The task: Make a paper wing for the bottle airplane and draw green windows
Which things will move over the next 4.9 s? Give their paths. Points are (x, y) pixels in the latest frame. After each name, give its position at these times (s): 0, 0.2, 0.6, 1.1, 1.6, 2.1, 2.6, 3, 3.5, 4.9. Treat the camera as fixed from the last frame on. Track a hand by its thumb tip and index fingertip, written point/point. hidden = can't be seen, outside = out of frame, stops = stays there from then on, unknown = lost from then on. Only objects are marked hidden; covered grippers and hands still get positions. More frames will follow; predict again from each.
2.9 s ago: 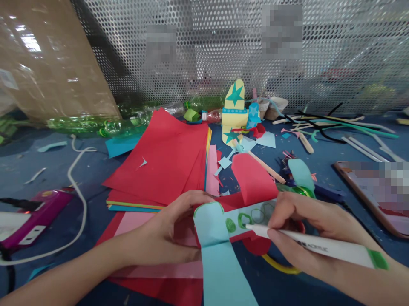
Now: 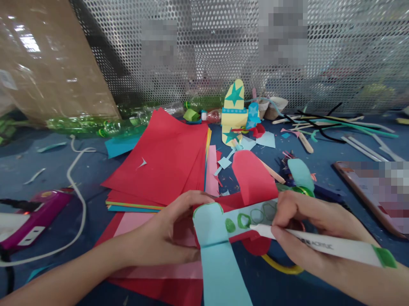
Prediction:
white acrylic marker with green end: (321, 243) (325, 240) (325, 238) (323, 237) (313, 239) (324, 242) (323, 242) (316, 245) (312, 240) (318, 244)
right hand: (274, 224)/(286, 239) (276, 219)/(287, 234) (275, 219)/(285, 232) (271, 220)/(280, 229) (268, 221)/(276, 233) (275, 220)/(284, 234) (275, 222)/(285, 237) (270, 227)/(282, 243) (266, 221)/(274, 233) (269, 222)/(280, 236)

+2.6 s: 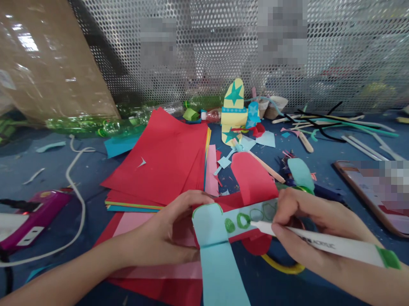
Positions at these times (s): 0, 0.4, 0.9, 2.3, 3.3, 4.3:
white acrylic marker with green end: (323, 242) (317, 245) (313, 240) (318, 244) (316, 242) (315, 240)
right hand: (275, 221)/(285, 237) (270, 227)/(282, 243) (266, 221)/(274, 233) (269, 222)/(280, 236) stops

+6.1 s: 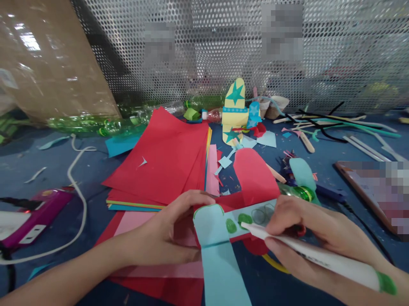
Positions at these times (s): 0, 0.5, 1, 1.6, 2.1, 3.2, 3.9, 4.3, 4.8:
white acrylic marker with green end: (318, 256) (314, 248) (307, 253) (295, 250) (309, 255) (299, 261) (306, 249) (301, 248) (298, 248)
right hand: (268, 230)/(274, 240) (269, 223)/(272, 233) (261, 235)/(267, 240) (258, 234)/(260, 242) (266, 229)/(274, 242) (257, 242)/(263, 251) (261, 228)/(267, 237) (258, 233)/(264, 238) (257, 234)/(264, 240)

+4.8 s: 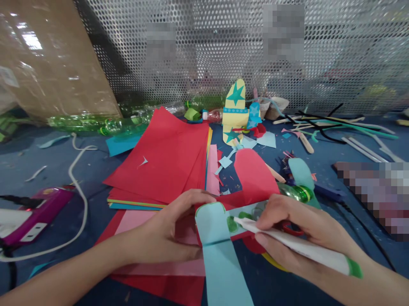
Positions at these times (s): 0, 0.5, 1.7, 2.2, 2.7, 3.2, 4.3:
red and light blue bottle airplane: (239, 220) (239, 220) (239, 220) (237, 203) (236, 203) (237, 203) (240, 208)
white acrylic marker with green end: (297, 245) (309, 249) (303, 257) (332, 221) (335, 214) (332, 213) (349, 237)
left hand: (206, 252)/(217, 203) (207, 254)/(217, 203) (207, 252)/(218, 204) (204, 232)/(208, 184) (199, 234)/(208, 183) (200, 251)/(209, 188) (201, 254)/(210, 194)
right hand: (258, 232)/(265, 237) (264, 228)/(270, 242) (263, 236)/(269, 250) (281, 194)/(281, 205) (284, 183)/(279, 194) (284, 183)/(279, 195) (295, 202)/(291, 211)

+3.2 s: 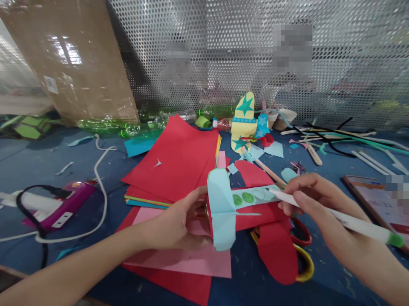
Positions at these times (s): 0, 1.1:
white acrylic marker with green end: (335, 216) (348, 236)
right hand: (291, 188)/(287, 199) (301, 205)/(297, 212)

